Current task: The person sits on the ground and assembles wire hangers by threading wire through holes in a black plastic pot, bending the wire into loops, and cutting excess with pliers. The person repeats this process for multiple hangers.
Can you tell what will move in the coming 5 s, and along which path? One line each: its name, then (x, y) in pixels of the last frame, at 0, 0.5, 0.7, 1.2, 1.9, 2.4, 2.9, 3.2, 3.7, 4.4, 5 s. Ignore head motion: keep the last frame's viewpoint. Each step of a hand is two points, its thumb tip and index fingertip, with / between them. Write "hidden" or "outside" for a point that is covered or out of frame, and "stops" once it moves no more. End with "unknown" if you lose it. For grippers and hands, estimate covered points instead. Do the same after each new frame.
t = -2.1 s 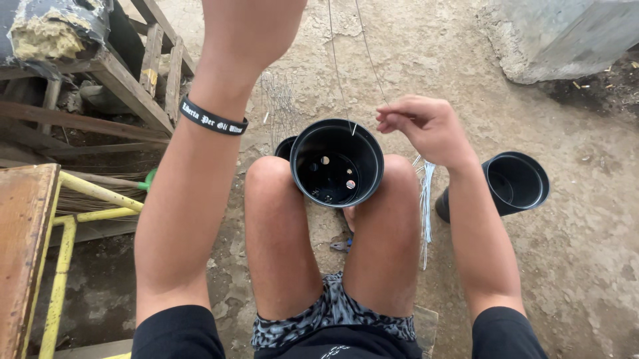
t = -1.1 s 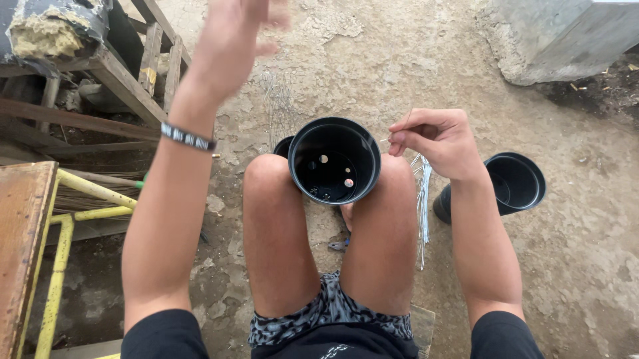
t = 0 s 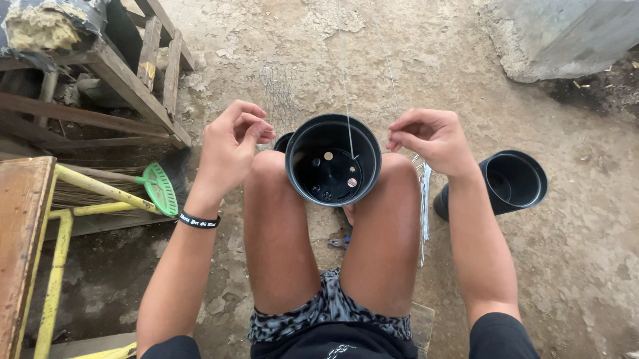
three-strand wire hanger: (344, 75) (333, 79) (302, 46) (345, 120) outside (309, 34) (304, 24) (301, 28) (305, 23) (299, 25) (314, 25)
left hand: (261, 122)/(263, 118) (261, 107)/(264, 100) (299, 98)/(303, 94) (352, 124)/(335, 119) outside outside outside outside outside outside outside
right hand: (396, 137)/(393, 130) (396, 159)/(393, 151) (401, 135)/(384, 129) (357, 122)/(354, 124) (396, 130)/(396, 136) (398, 190)/(394, 187) (364, 186)/(360, 171) (356, 187)/(346, 179) (353, 173)/(347, 162) (350, 179)/(357, 183) (394, 145)/(391, 148)

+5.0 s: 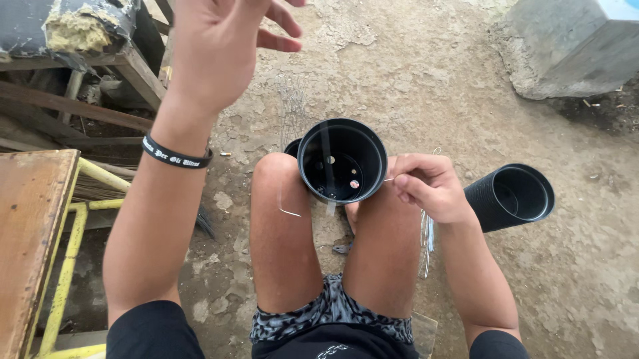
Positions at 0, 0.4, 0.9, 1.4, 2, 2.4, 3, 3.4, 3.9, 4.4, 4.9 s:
black plastic pot: (342, 161) (342, 161) (342, 161) (342, 161) (342, 161) (342, 161) (320, 196) (321, 190) (331, 184) (333, 184) (328, 186)
three-strand wire hanger: (319, 70) (344, 63) (348, 68) (342, 62) (340, 65) (331, 62) (320, 65) (349, 71) (360, 62) (354, 63) (345, 60)
left hand: outside (292, 126)/(304, 90) (280, 149)/(285, 145) (265, 148)/(272, 145) (262, 153)/(269, 147) (268, 170)/(272, 151) (262, 171)/(267, 164) (275, 165)/(280, 159) (285, 166)/(288, 159) stops
right hand: (397, 178)/(394, 180) (415, 160)/(412, 162) (398, 139)/(394, 139) (379, 144)/(375, 145) (377, 148)/(373, 150) (378, 154)/(374, 154) (370, 153)/(364, 145) (361, 165)/(371, 133) (366, 156)/(374, 142) (367, 154)/(375, 144) (360, 153)/(367, 147)

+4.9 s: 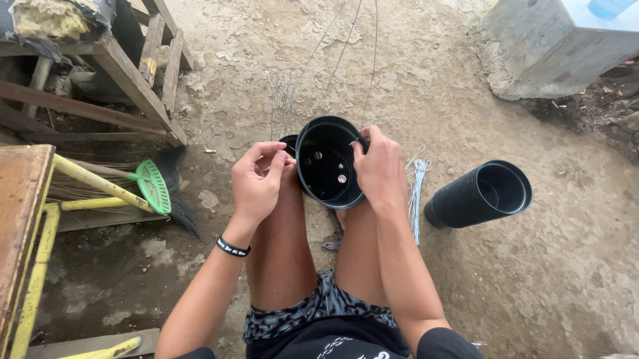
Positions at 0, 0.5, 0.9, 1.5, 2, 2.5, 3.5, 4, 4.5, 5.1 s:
black plastic pot: (334, 162) (332, 161) (332, 162) (338, 159) (337, 178) (338, 182) (341, 179) stops
three-strand wire hanger: (344, 48) (334, 46) (340, 49) (310, 83) (325, 113) (338, 85) (390, 103) (360, 122) (377, 99) (369, 93)
left hand: (283, 153)/(285, 147) (281, 155)/(283, 149) (280, 157)/(281, 149) (276, 149)/(276, 142) (315, 173)/(314, 161) (317, 180)/(317, 167) (315, 200)/(312, 194) stops
right hand: (356, 140)/(363, 135) (354, 135)/(359, 133) (357, 135)/(360, 134) (295, 190)/(303, 173) (352, 197)/(353, 186) (353, 202)/(353, 193) (348, 215)/(344, 206) (347, 218)/(342, 209) (339, 206)/(337, 198) (322, 189)/(316, 186)

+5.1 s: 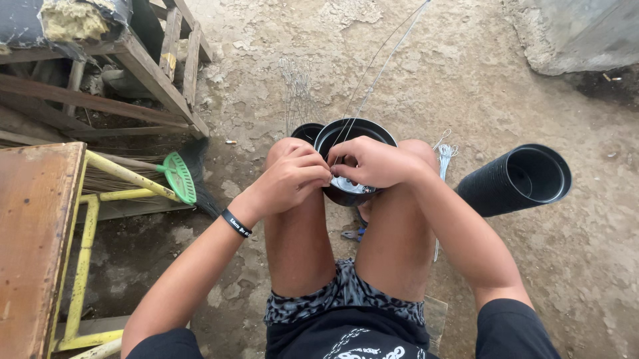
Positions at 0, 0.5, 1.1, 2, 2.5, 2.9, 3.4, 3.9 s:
black plastic pot: (355, 162) (355, 166) (357, 148) (349, 110) (359, 113) (350, 108) (352, 101) (346, 104)
three-strand wire hanger: (384, 68) (354, 79) (365, 41) outside outside outside outside outside
left hand: (325, 184)/(326, 182) (327, 182)/(326, 178) (329, 171)/(319, 147) (338, 147)/(334, 133) (350, 150)/(352, 145) (335, 152)/(345, 143) (336, 143)/(343, 131) (329, 143)/(326, 132)
right hand: (335, 173)/(330, 171) (338, 170)/(339, 172) (337, 162)/(339, 157) (344, 110)/(348, 109) (348, 107)/(354, 113) (342, 106)/(347, 110) (361, 127)/(359, 111) (368, 155)/(370, 148)

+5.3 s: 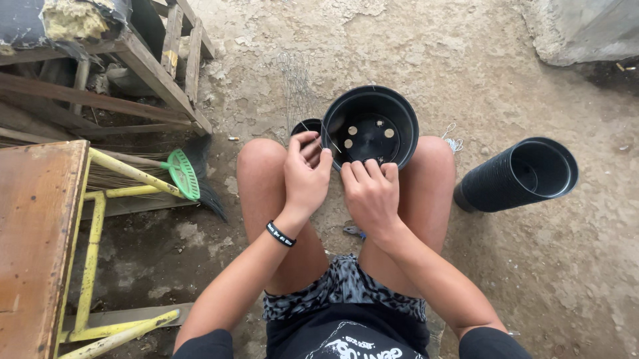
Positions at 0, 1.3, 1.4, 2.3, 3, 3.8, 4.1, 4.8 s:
black plastic pot: (370, 133) (376, 135) (373, 136) (335, 185) (313, 142) (346, 155) (340, 141) (358, 150)
three-strand wire hanger: (305, 125) (253, 62) (301, 128) (287, 107) (159, 136) (240, 178) (235, 185) (316, 238)
blue-handled pliers: (355, 231) (355, 231) (355, 231) (355, 231) (355, 231) (360, 230) (355, 225) (345, 208)
left hand: (327, 150)/(319, 135) (319, 164)/(325, 148) (319, 165)/(326, 149) (331, 202)/(328, 196) (281, 158)/(283, 141) (310, 162)/(308, 142) (308, 161)/(299, 141) (323, 169)/(316, 136)
right hand: (349, 176)/(347, 170) (352, 181)/(349, 167) (351, 182)/(348, 171) (355, 209)/(355, 201) (361, 194)/(368, 183) (366, 232)/(368, 224) (362, 237)/(369, 230) (373, 231)/(374, 222)

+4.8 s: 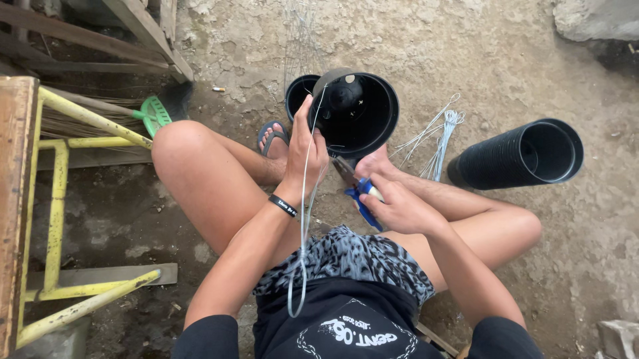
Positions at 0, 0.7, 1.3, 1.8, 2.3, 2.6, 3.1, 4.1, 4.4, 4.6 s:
black plastic pot: (352, 113) (356, 116) (364, 119) (367, 125) (358, 122) (359, 123) (360, 126) (349, 117) (387, 116) (399, 137)
three-strand wire hanger: (306, 204) (337, 222) (329, 231) (346, 238) (300, 228) (323, 240) (336, 248) (208, 157) (214, 140) (190, 73)
blue-handled pliers: (359, 189) (362, 188) (358, 191) (350, 197) (349, 200) (349, 198) (348, 199) (348, 259) (314, 279) (319, 264)
left hand: (313, 132)/(307, 96) (318, 137)/(314, 101) (322, 138)/(323, 105) (325, 140)/(331, 107) (314, 136)/(316, 102) (315, 138)/(318, 105) (315, 143)/(321, 110) (311, 124)/(310, 101) (341, 115)/(348, 91) (354, 119)/(367, 97)
right hand: (363, 198)/(364, 189) (359, 193)/(361, 195) (351, 192)/(343, 206) (344, 201)/(334, 208) (346, 210)/(333, 206) (345, 207)/(334, 205) (340, 204)/(342, 223) (349, 273)/(341, 253) (319, 296)/(303, 270) (351, 254)/(337, 239)

